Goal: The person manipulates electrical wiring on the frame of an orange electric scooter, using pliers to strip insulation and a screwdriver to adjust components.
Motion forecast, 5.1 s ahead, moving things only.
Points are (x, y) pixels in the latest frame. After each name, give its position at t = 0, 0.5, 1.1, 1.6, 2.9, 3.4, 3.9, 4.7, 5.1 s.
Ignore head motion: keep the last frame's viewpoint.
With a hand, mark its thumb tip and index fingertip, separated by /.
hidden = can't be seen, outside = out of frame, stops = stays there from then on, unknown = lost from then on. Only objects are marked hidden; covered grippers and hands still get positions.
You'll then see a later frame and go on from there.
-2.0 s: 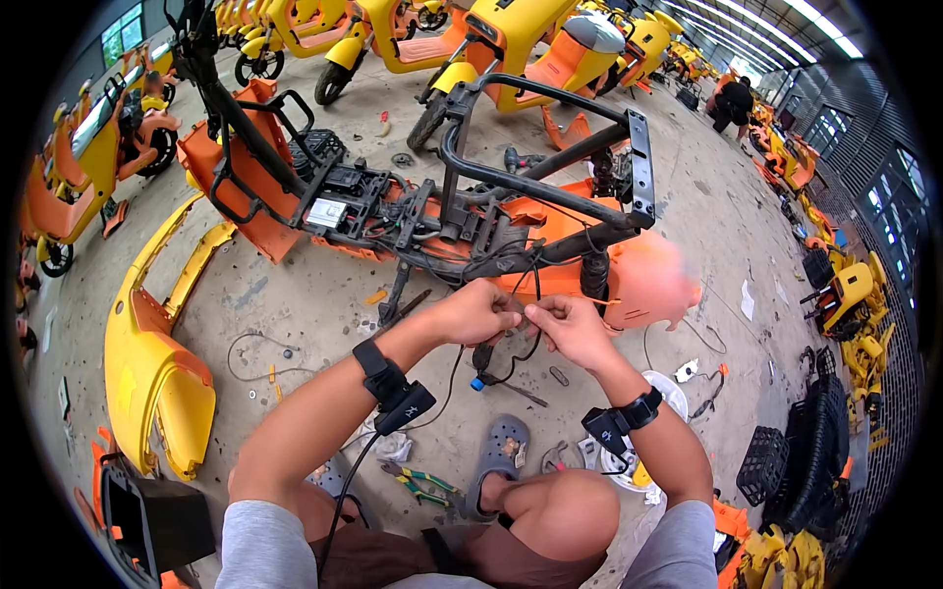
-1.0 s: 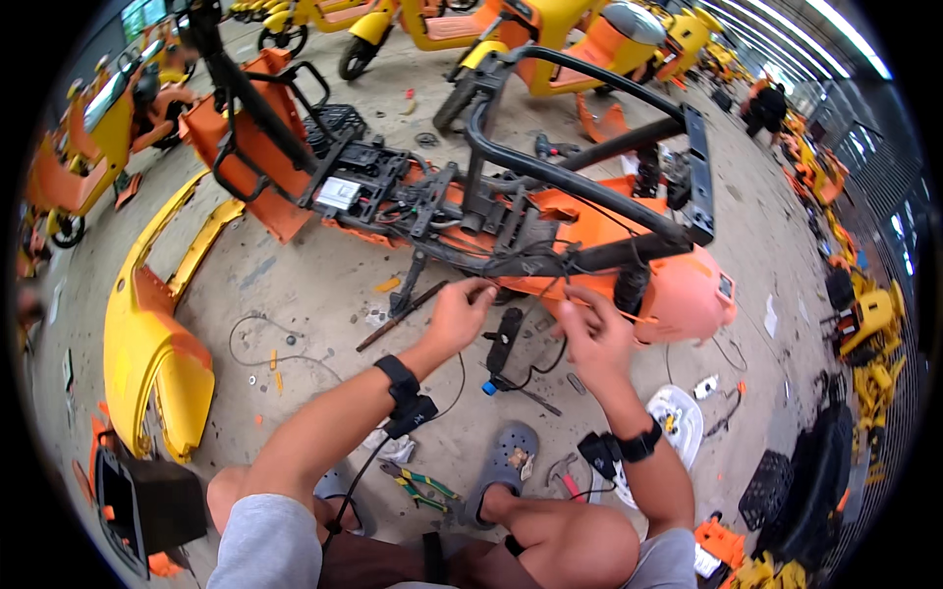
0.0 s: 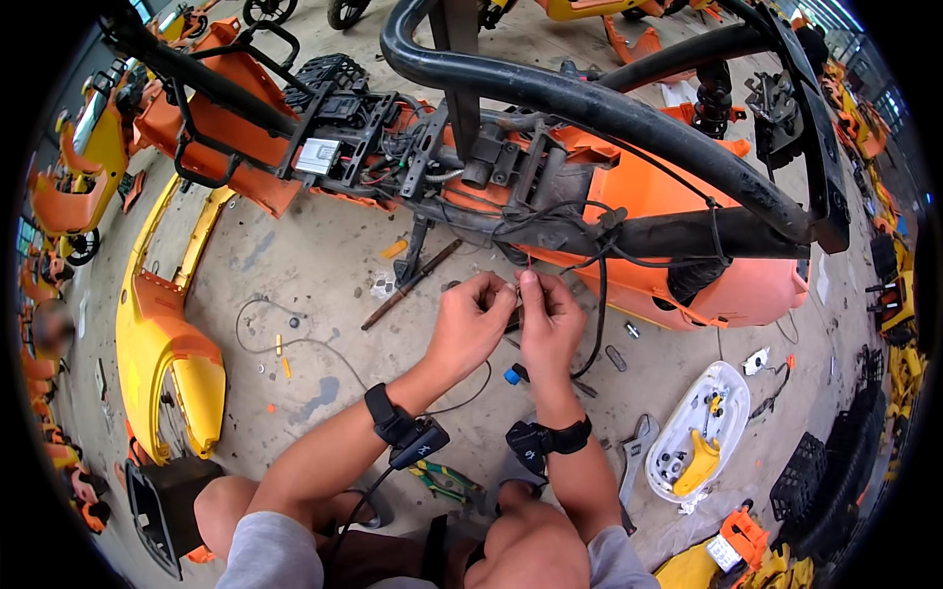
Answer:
thin red and black wire leads: (523, 269) (528, 258) (527, 248) (532, 246) (544, 253) (551, 255) (530, 251) stops
long thin black cable: (486, 380) (489, 364) (490, 361) (489, 356) (469, 342) (470, 346) (467, 359) stops
left hand: (510, 288)/(507, 296) (523, 270)/(522, 264) (523, 263)/(520, 251) (526, 256)/(524, 250) (534, 250)/(538, 256) (537, 252)/(538, 253) (523, 253)/(524, 248) (533, 261)/(517, 256) (523, 246)/(525, 268)
right hand: (529, 276)/(521, 273) (538, 264)/(532, 256) (532, 258)/(529, 249) (539, 255)/(530, 242) (559, 263)/(553, 259) (564, 273)/(555, 273) (540, 258)/(528, 257) (533, 250)/(525, 244) (534, 254)/(528, 246)

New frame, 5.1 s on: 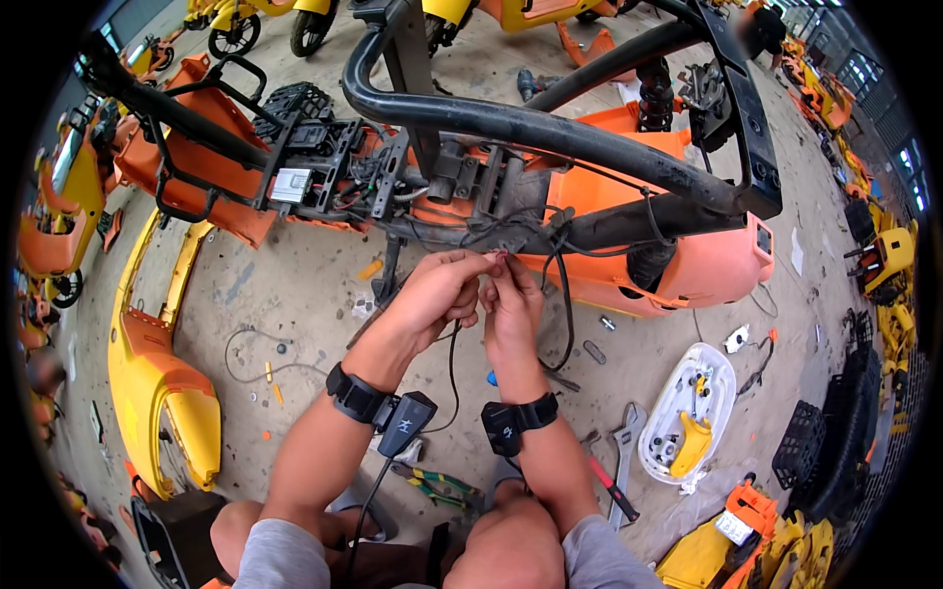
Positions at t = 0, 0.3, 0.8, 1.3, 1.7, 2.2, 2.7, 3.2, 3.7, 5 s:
thin red and black wire leads: (500, 255) (497, 257) (504, 264) (510, 260) (510, 267) (500, 275) (505, 260) (494, 257) (488, 267) (501, 243)
long thin black cable: (451, 361) (440, 356) (460, 343) (429, 364) (422, 354) (424, 344) (427, 331) (430, 324) (425, 330) (439, 334)
black module with blue connector: (485, 326) (485, 326) (485, 326) (485, 326) (485, 326) (485, 326) (503, 302) hidden hidden (514, 310)
left hand: (488, 253)/(492, 273) (492, 271)/(483, 270) (489, 276)/(486, 268) (504, 278)/(506, 268) (505, 270)/(508, 264) (506, 254)/(508, 265) (503, 258)/(488, 279) (486, 248)/(479, 263) (486, 263)/(471, 299) (493, 233)/(480, 224)
right hand: (501, 260)/(495, 253) (504, 265)/(498, 260) (520, 279)/(523, 271) (538, 298)/(550, 287) (543, 326)/(554, 316) (516, 329)/(522, 320) (529, 316)/(529, 308) (509, 283)/(502, 281) (504, 288)/(499, 281) (482, 313)/(468, 311)

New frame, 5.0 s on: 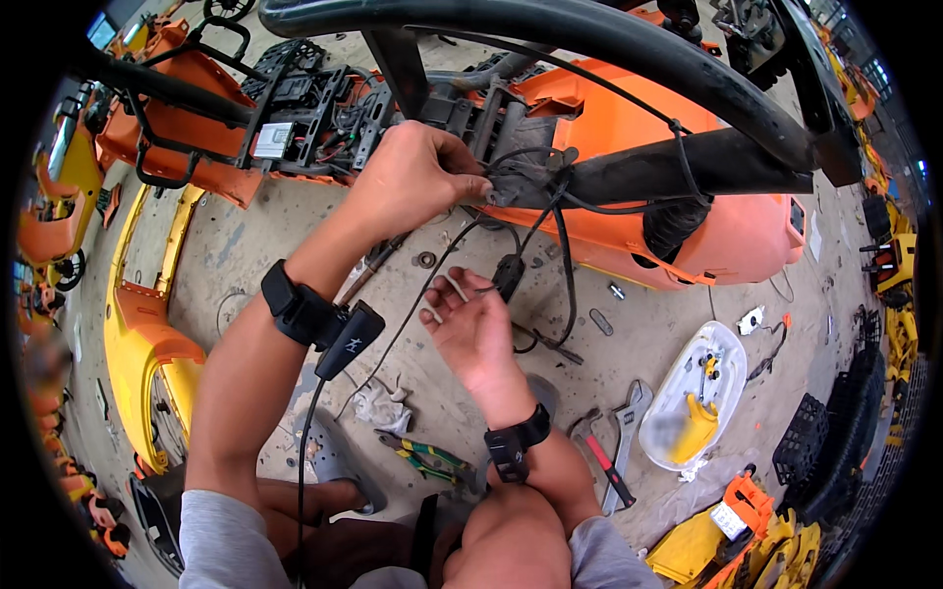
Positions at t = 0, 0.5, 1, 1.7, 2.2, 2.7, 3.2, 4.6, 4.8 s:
long thin black cable: (414, 306) (414, 306) (455, 232) (400, 305) (407, 299) (407, 302) (383, 347) (426, 327) (427, 327)
left hand: (481, 184)/(467, 174) (517, 150)/(478, 182) (486, 260)/(472, 264) (481, 210)/(478, 230) (471, 215)/(453, 232) (446, 214)/(457, 224) (446, 272)/(454, 244) (498, 181)/(483, 180) (488, 195)/(483, 189)
right hand: (471, 277)/(455, 275) (468, 284)/(450, 286) (510, 238)/(481, 227) (489, 250)/(485, 245) (487, 240)/(485, 228) (483, 217)/(479, 206) (461, 187)/(456, 177) (453, 287)/(433, 272) (452, 292)/(435, 273)

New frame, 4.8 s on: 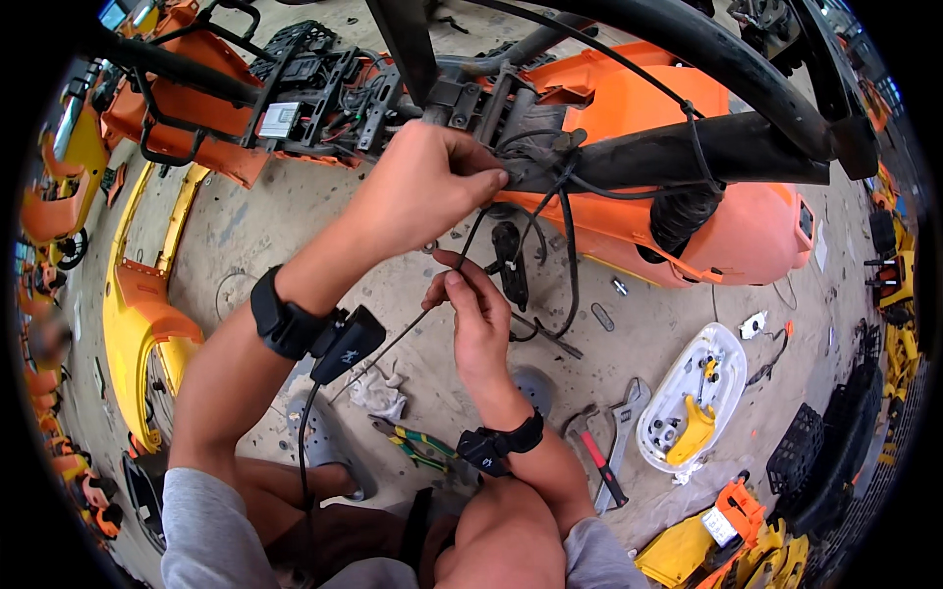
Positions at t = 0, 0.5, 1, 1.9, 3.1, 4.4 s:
left hand: (495, 177)/(490, 172) (484, 205)/(491, 193) (490, 200)/(483, 205) (488, 189)/(474, 180) (476, 188)/(472, 190) (484, 219)/(490, 204)
right hand: (454, 275)/(438, 256) (448, 277)/(436, 259) (440, 284)/(430, 265) (437, 298)/(431, 286) (445, 297)/(435, 288) (509, 231)/(526, 211)

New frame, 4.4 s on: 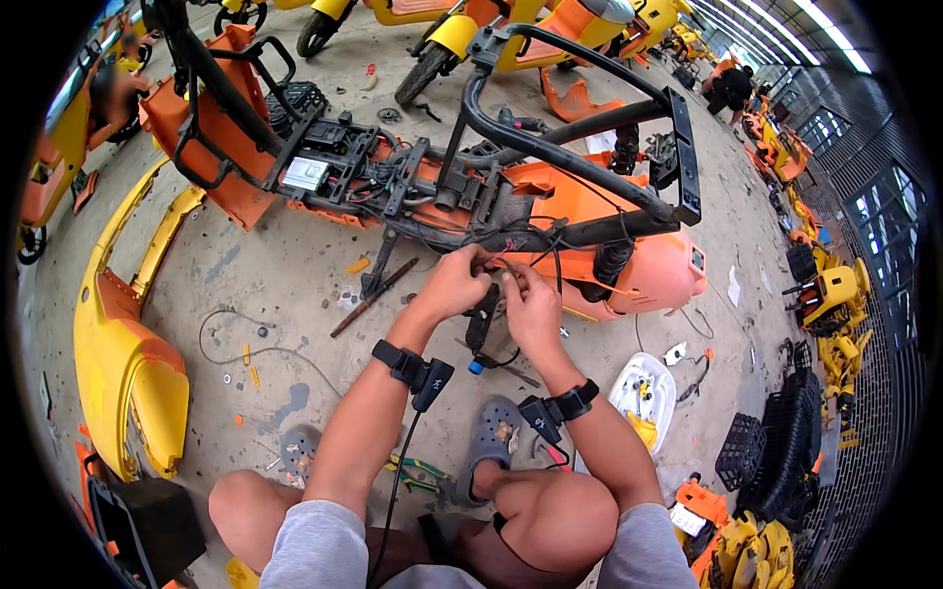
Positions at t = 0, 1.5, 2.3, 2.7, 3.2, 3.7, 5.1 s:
thin red and black wire leads: (505, 250) (505, 244) (502, 262) (499, 259) (492, 273) (487, 254) (500, 260)
long thin black cable: hidden (391, 371) (400, 362) (397, 365) (392, 369) (417, 353) (401, 374)
black module with blue connector: (482, 317) (478, 345) (480, 352) (489, 299) (481, 327) (476, 332) (477, 336)
left hand: (489, 270)/(488, 262) (506, 267)/(498, 263) (496, 284)/(487, 276) (486, 312)/(480, 306) (477, 322)/(475, 320) (483, 327)/(484, 311) (470, 377)/(469, 372)
right hand: (505, 278)/(513, 266) (489, 312)/(497, 301) (483, 325)/(492, 312) (478, 352)/(482, 340) (487, 321)/(493, 326) (479, 272)/(482, 288) (474, 327)/(476, 345)

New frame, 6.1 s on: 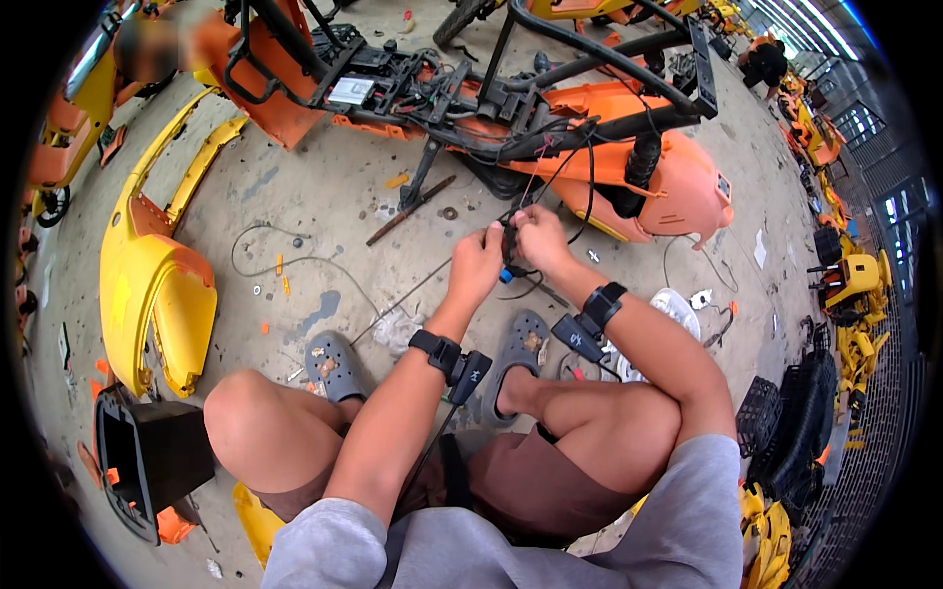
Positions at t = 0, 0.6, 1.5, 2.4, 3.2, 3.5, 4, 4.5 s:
long thin black cable: (420, 284) (420, 274) (440, 267) (415, 287) (437, 270) (434, 269) (434, 271) (405, 304)
black module with blue connector: (510, 240) (517, 214) (525, 224) (514, 235) (524, 212) (515, 215) (522, 220) (532, 224)
left hand: (497, 226)/(499, 238) (512, 206)/(520, 216) (524, 233)/(528, 239) (513, 211)/(518, 231) (513, 211)/(526, 216) (505, 219)/(519, 223) (489, 240)/(501, 246) (492, 219)/(503, 221)
right hand: (518, 212)/(512, 226) (505, 275)/(528, 294) (525, 206)/(511, 218) (519, 219)/(525, 223) (514, 227)/(519, 229) (508, 232)/(514, 235) (491, 257)/(494, 258) (492, 256)/(493, 250)

